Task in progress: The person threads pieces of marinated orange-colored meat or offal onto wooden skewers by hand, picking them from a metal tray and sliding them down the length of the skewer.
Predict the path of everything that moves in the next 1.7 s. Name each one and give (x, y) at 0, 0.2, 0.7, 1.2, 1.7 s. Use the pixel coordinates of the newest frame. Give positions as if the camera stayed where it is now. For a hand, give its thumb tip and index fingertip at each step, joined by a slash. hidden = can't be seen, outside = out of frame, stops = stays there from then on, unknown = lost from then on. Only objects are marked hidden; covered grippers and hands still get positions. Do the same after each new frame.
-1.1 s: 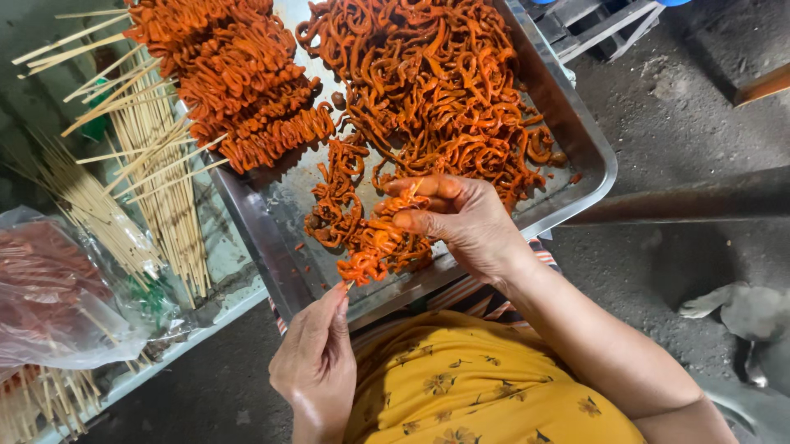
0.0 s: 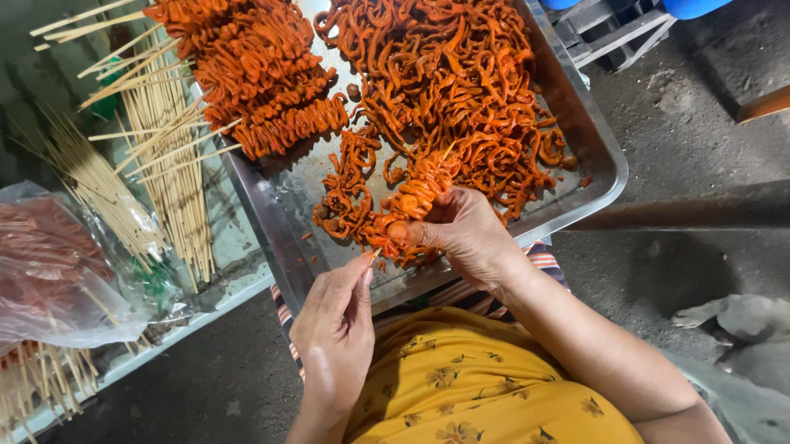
right hand: (403, 233)/(395, 206) (402, 235)/(394, 208) (422, 196)/(406, 187) (412, 211)/(401, 201) (451, 167)/(431, 157)

